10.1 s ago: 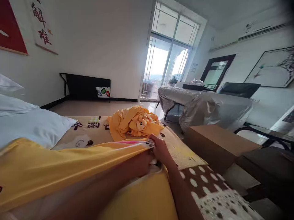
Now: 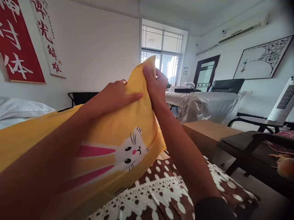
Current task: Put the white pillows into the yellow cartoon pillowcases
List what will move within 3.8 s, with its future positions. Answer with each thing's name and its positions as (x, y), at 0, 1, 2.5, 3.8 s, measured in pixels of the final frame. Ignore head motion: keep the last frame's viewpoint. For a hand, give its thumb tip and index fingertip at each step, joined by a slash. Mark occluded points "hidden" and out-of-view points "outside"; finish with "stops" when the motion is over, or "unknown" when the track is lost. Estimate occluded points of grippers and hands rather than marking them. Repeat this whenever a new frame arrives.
yellow rabbit-print pillowcase: (103, 144) (105, 146) (101, 147) (96, 146)
right hand: (149, 66)/(144, 77) (165, 142)/(162, 150) (159, 145)/(155, 146) (155, 138)/(153, 145)

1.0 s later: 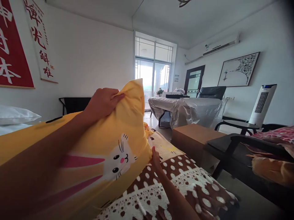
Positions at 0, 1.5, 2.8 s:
yellow rabbit-print pillowcase: (90, 153) (84, 154) (79, 153)
left hand: (124, 95)/(112, 103) (114, 91)/(100, 99) (109, 90)/(106, 98)
right hand: (153, 147)/(151, 155) (146, 150)/(143, 151) (143, 143)/(142, 150)

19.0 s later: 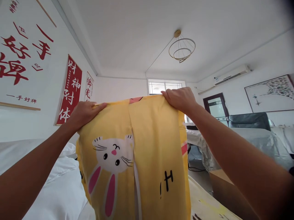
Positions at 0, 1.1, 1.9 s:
yellow rabbit-print pillowcase: (136, 159) (135, 168) (135, 163)
white pillow: (137, 189) (130, 190) (139, 187)
right hand: (162, 94)/(170, 101) (167, 148)/(169, 156) (144, 175)/(150, 178)

